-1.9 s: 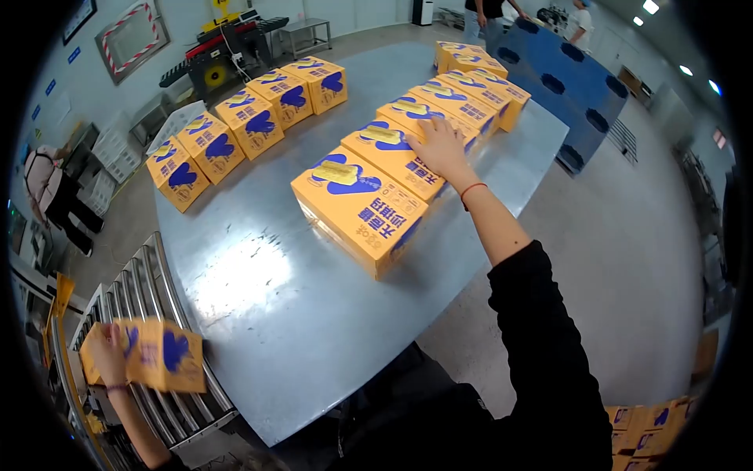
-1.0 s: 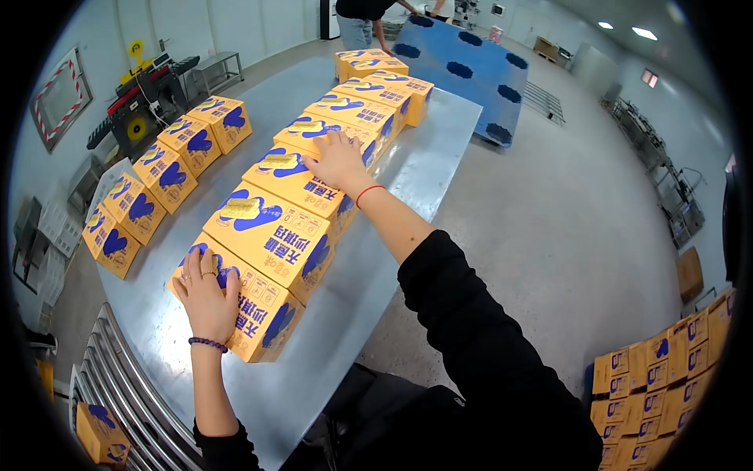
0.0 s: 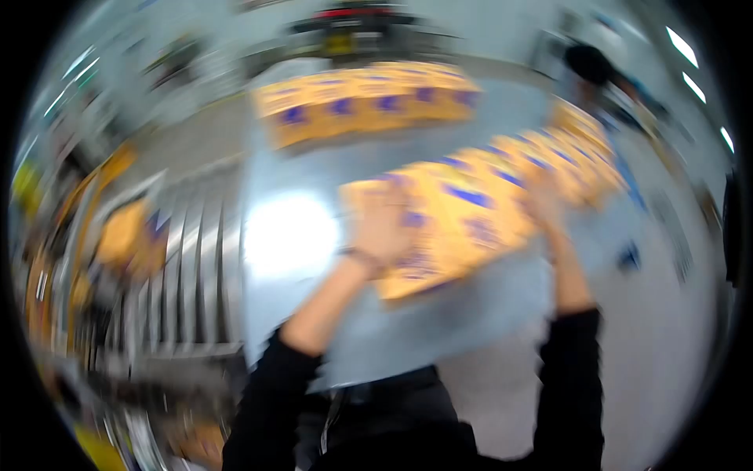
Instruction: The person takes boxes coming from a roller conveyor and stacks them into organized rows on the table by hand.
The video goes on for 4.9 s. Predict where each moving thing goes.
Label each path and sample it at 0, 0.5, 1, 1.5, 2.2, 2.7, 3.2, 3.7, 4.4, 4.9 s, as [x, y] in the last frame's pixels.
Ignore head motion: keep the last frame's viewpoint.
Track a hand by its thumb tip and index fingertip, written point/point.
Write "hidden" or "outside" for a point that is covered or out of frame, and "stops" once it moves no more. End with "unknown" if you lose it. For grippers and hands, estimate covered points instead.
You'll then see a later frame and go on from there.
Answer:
yellow and blue carton: [394, 235] [379, 273] [381, 268] [384, 269] [381, 266] stops
left hand: [420, 224]/[406, 185] [433, 228]/[415, 195] stops
right hand: [518, 197]/[527, 176] [539, 180]/[542, 177] [538, 184]/[544, 176] [538, 183]/[545, 178] [543, 178]/[549, 171] stops

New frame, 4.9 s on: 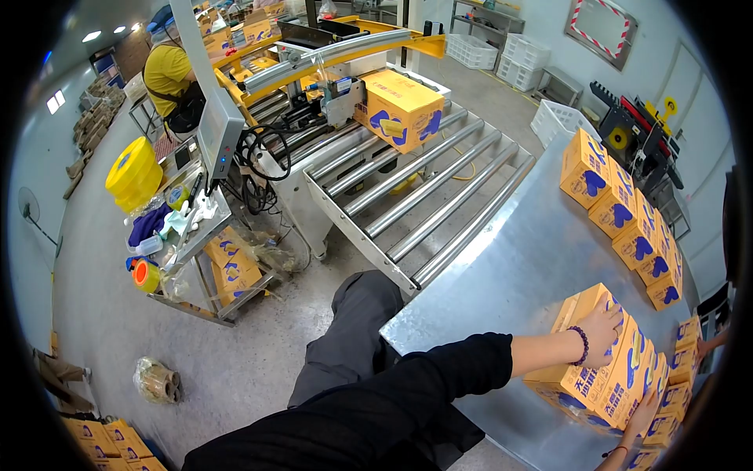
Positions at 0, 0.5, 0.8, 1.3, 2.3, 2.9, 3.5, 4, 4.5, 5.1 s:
yellow and blue carton: [576, 351] [578, 351] [590, 344] hidden hidden [658, 384] [691, 384] stops
yellow and blue carton: [619, 371] [619, 371] [619, 371] [619, 371] [651, 410] [666, 404] hidden hidden hidden hidden
yellow and blue carton: [642, 383] [642, 383] [642, 383] [642, 383] [664, 422] [673, 416] hidden hidden hidden hidden
yellow and blue carton: [400, 110] [400, 110] [400, 110] [400, 110] [400, 110] [400, 110] [547, 223] [545, 289] [653, 371] [671, 380]
yellow and blue carton: hidden [391, 100] [391, 100] [391, 100] [391, 100] [391, 100] [391, 100] [391, 100] [391, 100] [533, 219]
left hand: [607, 358]/[617, 326] [608, 358]/[617, 325] [609, 360]/[615, 332] [655, 383]/[659, 363] [389, 422]/[376, 430] [363, 367]/[356, 370] [373, 379]/[367, 380] stops

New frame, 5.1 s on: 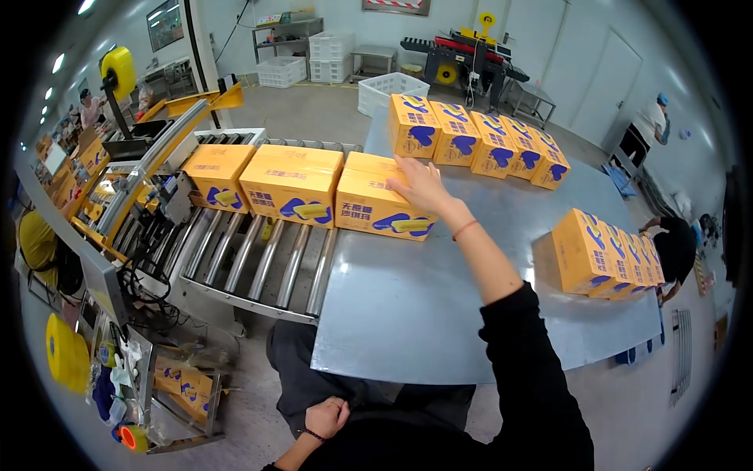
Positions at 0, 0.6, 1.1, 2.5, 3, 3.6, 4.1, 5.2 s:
yellow and blue carton: [386, 197] [378, 253] [555, 241] [558, 243] [561, 250] stops
yellow and blue carton: [292, 185] [292, 185] [292, 185] [292, 185] [292, 185] [368, 236] [429, 230] [528, 234]
right hand: [394, 181]/[400, 157] [372, 270]/[371, 221] [537, 223]/[560, 214] [551, 232]/[576, 224] [500, 214]/[512, 197] [393, 255]/[399, 212] [404, 231]/[414, 193] [516, 217]/[536, 201]

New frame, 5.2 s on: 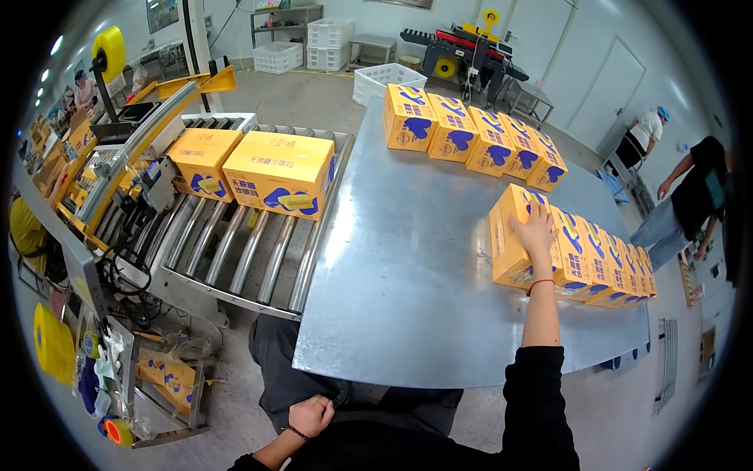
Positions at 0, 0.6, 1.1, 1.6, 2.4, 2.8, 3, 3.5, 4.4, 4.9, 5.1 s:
yellow and blue carton: [567, 253] [567, 253] [567, 253] [567, 253] [607, 270] [617, 272] [618, 283] stops
yellow and blue carton: [524, 237] [524, 237] [523, 241] [523, 241] [584, 262] [595, 271] [598, 286] stops
yellow and blue carton: [280, 174] [280, 174] [375, 197] [355, 274] [542, 246] [559, 263] [558, 267] [562, 293] stops
yellow and blue carton: [204, 164] [204, 164] [204, 164] [204, 164] [204, 164] [204, 164] [204, 164] [359, 202] [474, 264] [527, 268] [528, 270]
right hand: [511, 219]/[533, 203] [512, 208]/[522, 200] [386, 178]/[402, 159] [338, 272]/[341, 226] [532, 227]/[553, 213] [559, 248]/[573, 235] [539, 230]/[541, 223] [372, 184]/[389, 154] [499, 238]/[520, 210] [542, 244]/[565, 231] [534, 242]/[550, 226]

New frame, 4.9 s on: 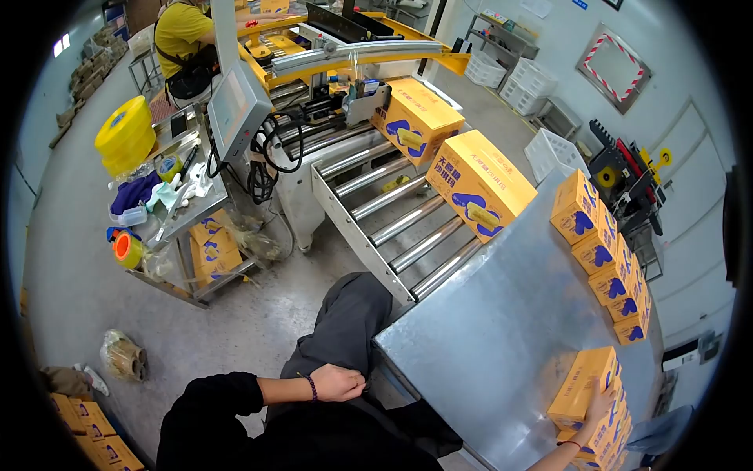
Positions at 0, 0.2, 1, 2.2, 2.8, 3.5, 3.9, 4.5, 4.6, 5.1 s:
yellow and blue carton: [584, 387] [585, 390] [608, 400] stops
yellow and blue carton: [480, 185] [480, 185] [512, 271] [579, 366] [606, 371] stops
yellow and blue carton: [418, 120] [418, 120] [418, 120] [418, 120] [521, 238] [549, 316] [575, 354] [574, 360] stops
yellow and blue carton: hidden hidden [472, 177] [472, 177] [472, 177] [472, 177] [472, 177] [525, 241] [531, 255] [537, 316]
right hand: [596, 379]/[614, 382] [592, 374]/[609, 370] [535, 269]/[553, 250] [591, 346]/[611, 347] [549, 228]/[556, 221] [528, 313]/[555, 290] [572, 344]/[598, 338] [544, 233]/[559, 232] [543, 256]/[566, 249] [533, 294]/[563, 274]

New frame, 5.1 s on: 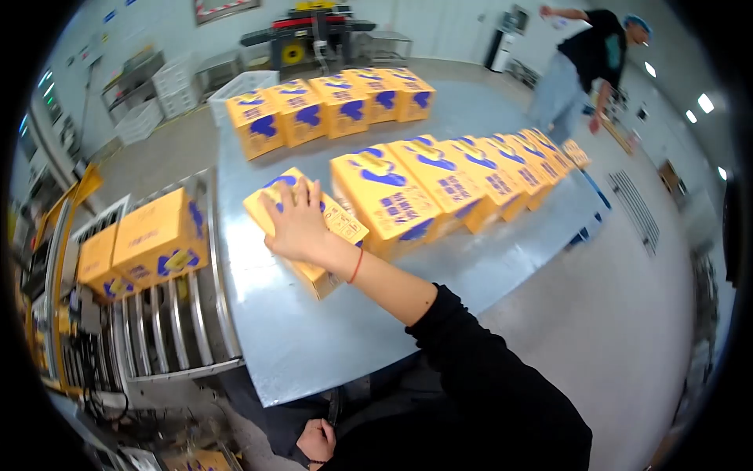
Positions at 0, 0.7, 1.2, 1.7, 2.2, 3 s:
yellow and blue carton: [489, 178] [513, 173] hidden hidden hidden hidden
yellow and blue carton: [442, 186] [491, 179] [517, 173] [517, 173] hidden hidden
yellow and blue carton: [386, 200] [462, 184] [486, 181] [486, 181] [486, 181] hidden
yellow and blue carton: [306, 232] [419, 197] [446, 192] [446, 192] [446, 192] hidden
yellow and blue carton: [161, 239] [161, 239] [161, 239] [260, 242] [313, 213] [438, 196]
right hand: [266, 242]/[264, 197] [405, 188]/[405, 156] [323, 183]/[320, 157] [232, 268]/[212, 229] [292, 217]/[289, 172] [440, 182]/[446, 156]

